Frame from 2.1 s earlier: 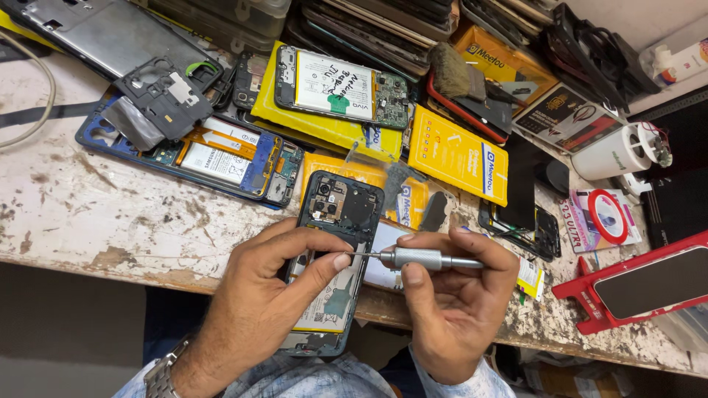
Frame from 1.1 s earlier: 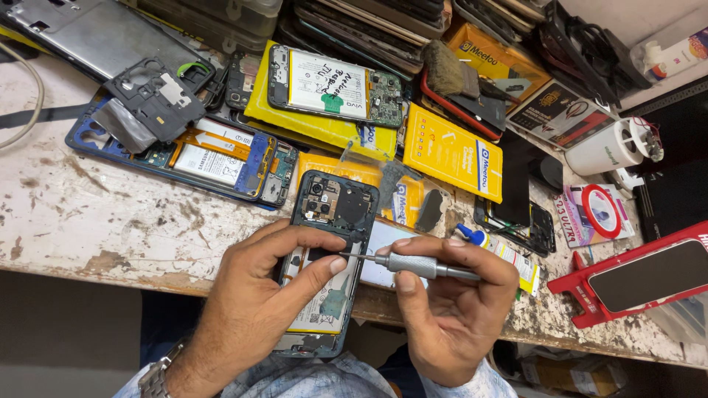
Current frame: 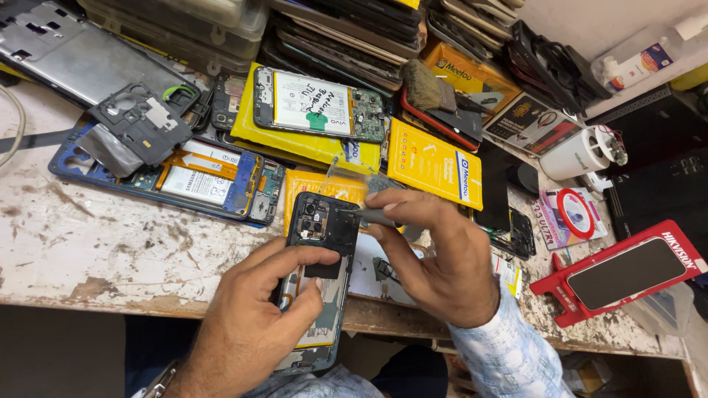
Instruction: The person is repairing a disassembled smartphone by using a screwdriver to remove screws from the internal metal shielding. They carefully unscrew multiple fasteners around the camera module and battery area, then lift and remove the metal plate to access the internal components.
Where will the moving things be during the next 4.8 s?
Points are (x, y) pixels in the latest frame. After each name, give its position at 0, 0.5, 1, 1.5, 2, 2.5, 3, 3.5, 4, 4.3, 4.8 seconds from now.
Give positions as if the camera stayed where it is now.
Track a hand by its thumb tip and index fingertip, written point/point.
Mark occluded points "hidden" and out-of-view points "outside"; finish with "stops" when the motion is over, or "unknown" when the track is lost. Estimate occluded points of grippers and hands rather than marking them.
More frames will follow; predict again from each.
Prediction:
silver precision screwdriver: (381, 217) (376, 206) (370, 201) (373, 199) (372, 206) (411, 208) (406, 212) (391, 215) (389, 198) (390, 202) (393, 204)
left hand: (315, 287)/(330, 257) (314, 284)/(326, 257) (311, 284)/(324, 257) (310, 283)/(323, 257) (314, 289)/(321, 261) (312, 284)/(320, 254) (311, 285)/(321, 253) (314, 284)/(323, 254) (310, 283)/(319, 252) stops
right hand: (375, 232)/(399, 208) (377, 223)/(363, 189) (359, 204)/(353, 165) (366, 216)/(354, 173) (363, 219)/(358, 177) (404, 217)/(423, 188) (390, 221)/(418, 168) (382, 217)/(378, 182) (391, 216)/(384, 187) (386, 204)/(381, 175) (377, 209)/(377, 173)

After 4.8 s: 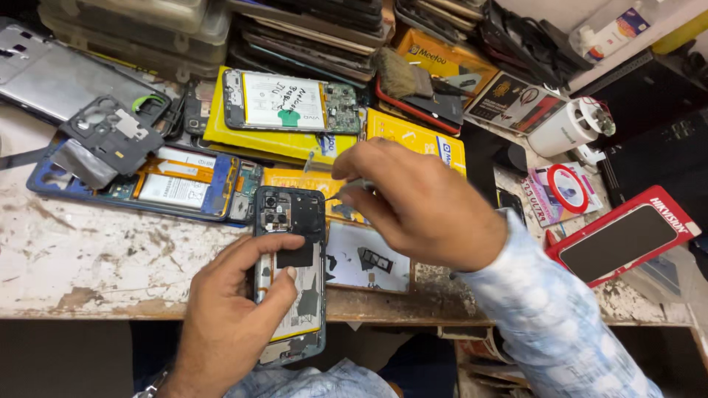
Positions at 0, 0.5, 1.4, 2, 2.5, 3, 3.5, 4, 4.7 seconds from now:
silver precision screwdriver: (354, 190) (374, 190) (346, 202) (344, 214) (344, 201) (365, 193) (354, 226) (339, 226) (340, 227)
right hand: (340, 197)/(335, 161) (362, 202)/(372, 176) (345, 220)/(351, 195) (344, 219)/(329, 180) (337, 204)/(323, 162) (354, 209)/(353, 182) (362, 237)/(358, 218) (345, 249)/(354, 225) (341, 242)/(365, 220)

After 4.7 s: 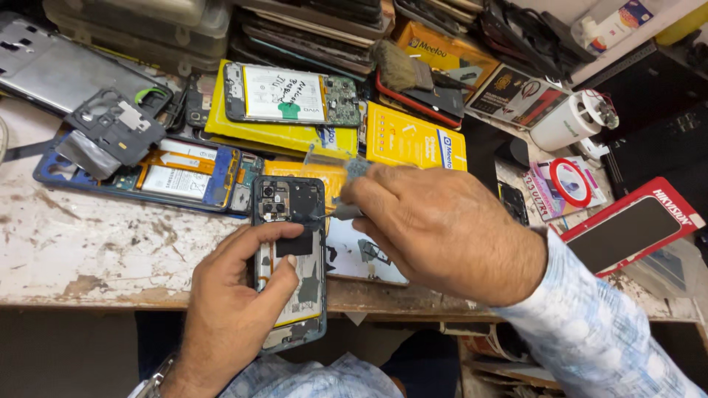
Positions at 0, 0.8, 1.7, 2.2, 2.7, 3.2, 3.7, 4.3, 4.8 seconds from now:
dark teal opened smartphone: (290, 263) (292, 262) (284, 246) (281, 243) (275, 233) (285, 231) (292, 244) (293, 248) (295, 249)
silver precision screwdriver: (346, 211) (349, 212) (402, 183) (445, 270) (436, 267) (432, 259) (380, 255) (377, 257) (372, 263)
left hand: (292, 262)/(297, 229) (293, 261)/(296, 228) (288, 256)/(289, 219) (288, 251)/(282, 215) (290, 257)/(272, 202) (300, 251)/(300, 221) (307, 256)/(315, 240) (310, 256)/(309, 245) (306, 255)/(309, 248)
right hand: (347, 225)/(372, 205) (346, 227)/(352, 197) (395, 196)/(397, 170) (440, 275)/(456, 262) (432, 271)/(448, 261) (432, 264)/(453, 251) (379, 263)/(395, 238) (376, 266)/(393, 246) (370, 274)/(387, 255)

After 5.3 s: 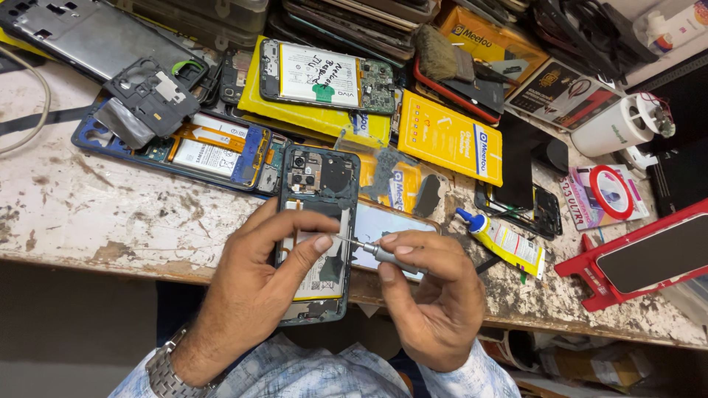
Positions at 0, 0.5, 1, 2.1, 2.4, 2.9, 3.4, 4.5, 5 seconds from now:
dark teal opened smartphone: (315, 234) (283, 189) (285, 190) (280, 191) (279, 185) (280, 184) (287, 181) (300, 177) (320, 201)
silver precision screwdriver: (394, 256) (402, 265) (380, 268) (376, 259) (382, 253) (387, 254) (392, 256) (452, 264) (404, 232)
left hand: (325, 241)/(331, 226) (294, 234)/(280, 158) (295, 236)/(282, 159) (295, 238)/(278, 161) (296, 235)/(275, 158) (297, 233)/(274, 153) (306, 230)/(281, 145) (314, 224)/(296, 159) (335, 224)/(339, 209)
right hand: (387, 268)/(406, 252) (408, 275)/(418, 259) (386, 282)/(414, 264) (387, 279)/(401, 250) (389, 276)/(412, 262) (395, 281)/(403, 252) (394, 273)/(395, 243) (461, 269)/(468, 260) (412, 250)/(430, 240)

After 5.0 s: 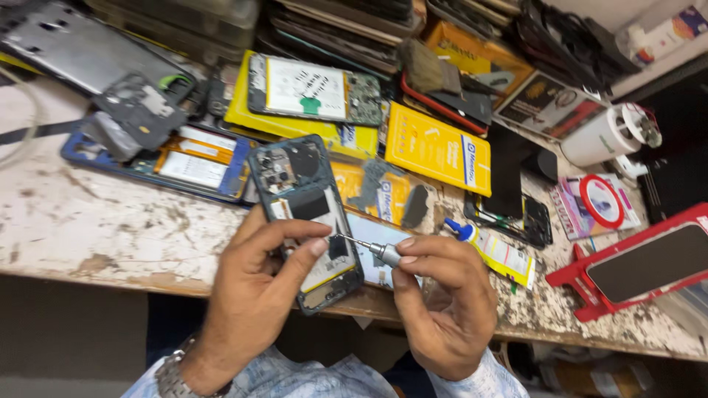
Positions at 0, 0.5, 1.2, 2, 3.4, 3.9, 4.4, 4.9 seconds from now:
dark teal opened smartphone: (305, 223) (307, 229) (306, 226) (280, 196) (291, 194) (302, 189) (280, 180) (295, 213)
silver precision screwdriver: (387, 253) (373, 260) (374, 255) (353, 291) (355, 293) (366, 289) (468, 252) (437, 268)
left hand: (320, 246)/(325, 231) (320, 248)/(326, 239) (314, 246)/(320, 220) (295, 253)/(282, 178) (305, 251)/(287, 172) (315, 250)/(297, 170) (294, 246)/(265, 165) (305, 248)/(284, 186)
right hand: (397, 271)/(412, 261) (381, 276)/(394, 268) (385, 274)/(398, 268) (367, 308)/(366, 299) (383, 302)/(367, 272) (381, 304)/(369, 273) (463, 259)/(483, 244) (439, 273)/(448, 260)

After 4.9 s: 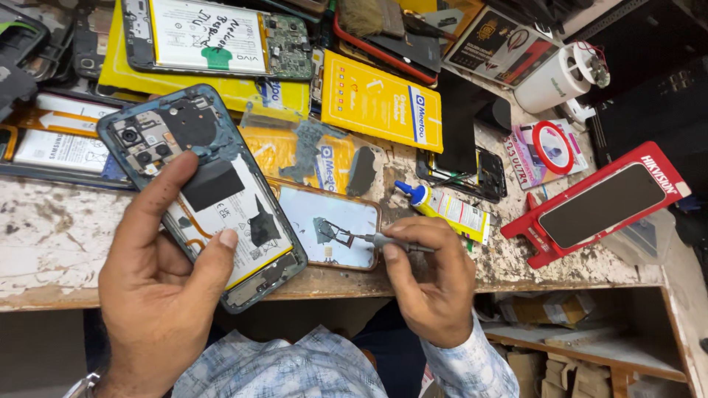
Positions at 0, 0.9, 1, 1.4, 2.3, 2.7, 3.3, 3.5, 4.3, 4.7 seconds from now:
dark teal opened smartphone: (206, 199) (229, 216) (230, 217) (232, 221) (193, 184) (189, 183) (185, 185) stops
silver precision screwdriver: (392, 242) (314, 252) (315, 254) (318, 257) (295, 282) (281, 285) (268, 292) (275, 286) (249, 297) (233, 300)
left hand: (226, 241)/(185, 165) (255, 247)/(260, 232) (253, 247)/(261, 233) (254, 249)/(263, 232) (216, 241)/(191, 156) (212, 242)/(186, 159) (224, 247)/(176, 156) (225, 245)/(174, 154) stops
right hand: (394, 247)/(403, 232) (331, 268)/(350, 263) (333, 270)/(353, 265) (333, 273)/(349, 268) (313, 292)/(323, 286) (312, 306)/(298, 307) (296, 317)/(279, 294) (297, 310)/(271, 271) (284, 299)/(248, 262) (283, 318)/(242, 295)

